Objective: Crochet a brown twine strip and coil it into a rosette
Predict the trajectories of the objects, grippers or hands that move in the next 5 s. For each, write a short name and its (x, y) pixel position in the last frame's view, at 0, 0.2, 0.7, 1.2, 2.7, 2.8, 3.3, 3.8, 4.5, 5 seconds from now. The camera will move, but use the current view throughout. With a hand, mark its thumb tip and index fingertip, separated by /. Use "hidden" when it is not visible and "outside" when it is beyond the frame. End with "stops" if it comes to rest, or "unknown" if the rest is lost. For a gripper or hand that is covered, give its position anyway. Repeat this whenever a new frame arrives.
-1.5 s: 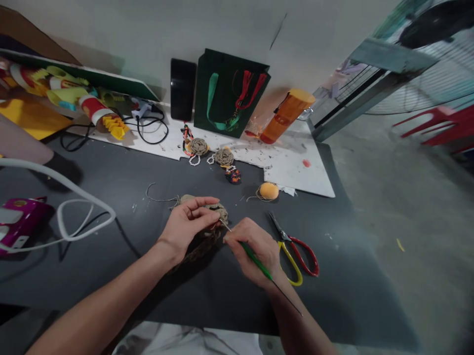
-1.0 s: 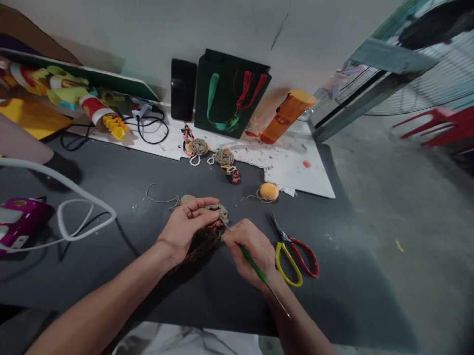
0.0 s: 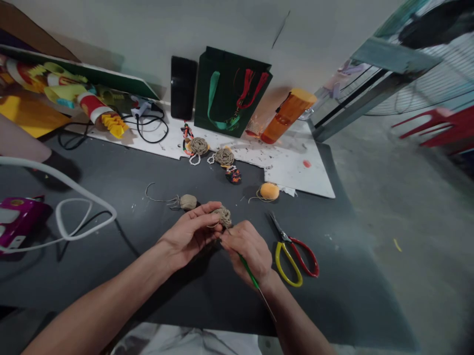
green-handled crochet hook: (250, 273) (251, 274) (252, 272) (268, 269) (269, 263) (271, 261) (281, 247) (254, 256) (251, 254) (270, 246)
crocheted brown twine strip: (222, 220) (225, 223) (224, 221) (222, 223) (211, 233) (210, 233) (209, 235) (220, 223) (218, 224) (214, 231)
right hand: (225, 244)/(217, 245) (225, 244)/(217, 245) (228, 242)/(220, 241) (246, 243)/(232, 239) (238, 242)/(239, 249) (237, 241)/(241, 245) (252, 234)/(258, 239) (232, 231)/(227, 228) (232, 227)/(230, 228) (249, 217)/(242, 220)

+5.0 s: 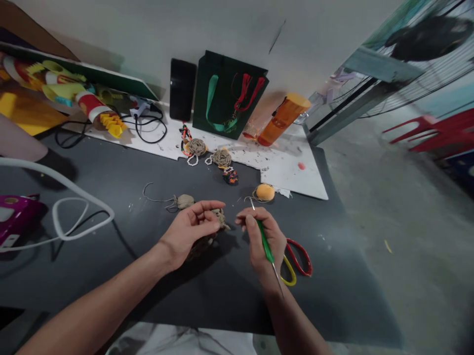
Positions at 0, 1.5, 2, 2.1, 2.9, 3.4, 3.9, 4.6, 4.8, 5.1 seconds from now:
green-handled crochet hook: (265, 245) (232, 222) stops
scissors with red and yellow handles: (291, 254) (285, 254) (329, 267) (313, 253) (258, 207) (267, 210) (268, 210) (241, 228) stops
crocheted brown twine strip: (211, 230) (210, 250) (219, 235) (223, 228) (229, 216) (233, 220) (226, 224) (212, 208) (216, 211) (222, 212)
left hand: (224, 224)/(223, 208) (218, 215)/(219, 196) (229, 205)/(228, 193) (234, 201)/(231, 188) (236, 206)/(228, 193) (239, 206)/(231, 208) (239, 208)/(229, 211) (215, 182)/(203, 187) (222, 188)/(211, 192) (228, 192)/(214, 195)
right hand: (245, 217)/(238, 219) (283, 255)/(280, 236) (299, 259)/(297, 229) (282, 243)/(282, 218) (233, 205)/(242, 196) (240, 206)/(245, 195) (244, 203)/(247, 194) (215, 222)/(220, 221) (213, 223)/(222, 224) (217, 220)/(231, 229)

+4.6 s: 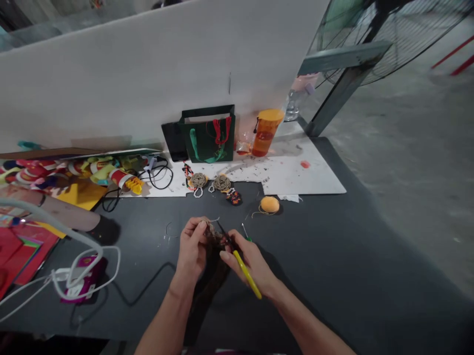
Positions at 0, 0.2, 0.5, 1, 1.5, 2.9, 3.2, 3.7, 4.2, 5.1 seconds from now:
scissors with red and yellow handles: (237, 255) (236, 258) (238, 257) (240, 257) (249, 250) (329, 254) stops
crocheted brown twine strip: (212, 243) (216, 244) (221, 244) (220, 247) (221, 246) (206, 297) outside outside (240, 302) (214, 295)
small brown twine ball: (197, 232) (197, 232) (197, 232) (197, 232) (197, 232) (197, 232) (197, 232) (197, 232) (210, 207) (213, 201)
left hand: (207, 222)/(204, 224) (215, 225)/(212, 226) (220, 227)/(214, 228) (223, 229)/(216, 229) (218, 225)/(215, 227) (177, 266)/(181, 248) (215, 300)/(220, 280) (186, 282)/(188, 256) (213, 213)/(214, 200) (200, 263)/(205, 262)
right hand: (217, 254)/(224, 250) (216, 254)/(226, 252) (219, 251)/(234, 256) (221, 251)/(237, 257) (229, 237)/(237, 242) (210, 258)/(220, 252) unknown

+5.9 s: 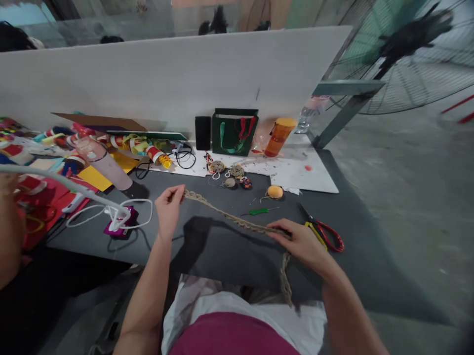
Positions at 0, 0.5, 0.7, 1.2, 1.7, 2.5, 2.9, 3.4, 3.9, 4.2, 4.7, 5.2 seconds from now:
crocheted brown twine strip: (244, 224) (245, 216) (241, 207) (244, 210) (245, 207) (238, 203) (237, 203) (229, 213) (232, 216) (234, 215) (234, 215) (237, 200)
left hand: (183, 190)/(185, 190) (242, 215)/(238, 221) (225, 203)/(221, 210) (249, 212)/(247, 217) (247, 211)/(248, 201) (244, 205)/(243, 205) (243, 204)/(238, 203) (240, 197)/(234, 199) (238, 198)/(233, 205) stops
right hand: (268, 233)/(265, 232) (252, 215)/(250, 217) (258, 210)/(259, 214) (250, 207)/(251, 210) (251, 205)/(251, 205) (253, 200)/(252, 201) (247, 202)/(248, 197) (241, 201)/(241, 194) (242, 202)/(242, 198) (244, 199)/(241, 197) (243, 200)/(242, 199) (252, 192)/(254, 198)

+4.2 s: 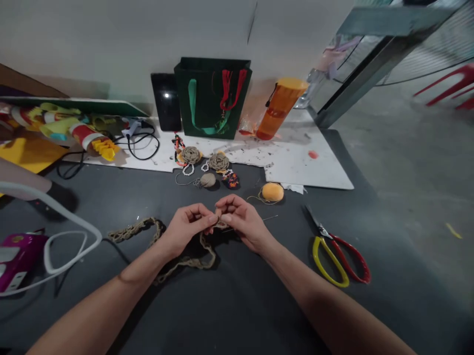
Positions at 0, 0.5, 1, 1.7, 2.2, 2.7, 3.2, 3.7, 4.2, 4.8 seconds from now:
crocheted brown twine strip: (206, 244) (207, 243) (213, 214) (215, 211) (214, 211) (210, 219) (211, 219) (215, 215) (219, 215) (218, 218)
right hand: (222, 215)/(219, 206) (221, 215)/(221, 210) (236, 200)/(239, 207) (230, 207)/(227, 201) (225, 214)/(226, 204) (219, 216)/(221, 215) (221, 214)/(224, 215) (224, 209)/(226, 211) (230, 208)/(230, 209) (222, 212)/(223, 212)

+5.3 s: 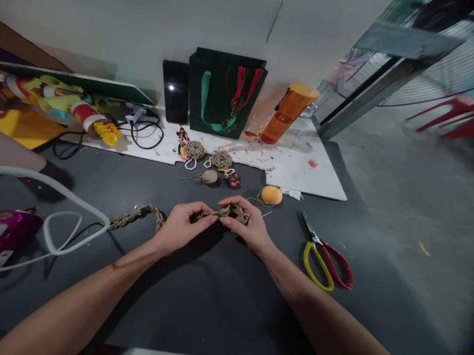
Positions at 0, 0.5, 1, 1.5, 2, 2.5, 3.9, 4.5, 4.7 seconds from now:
right hand: (220, 216)/(220, 207) (233, 200)/(233, 202) (222, 211)/(223, 213) (220, 215)/(218, 209) (223, 209)/(224, 209) (218, 215)/(218, 209) (228, 207)/(229, 208) (228, 204)/(221, 211) (218, 214)/(218, 212)

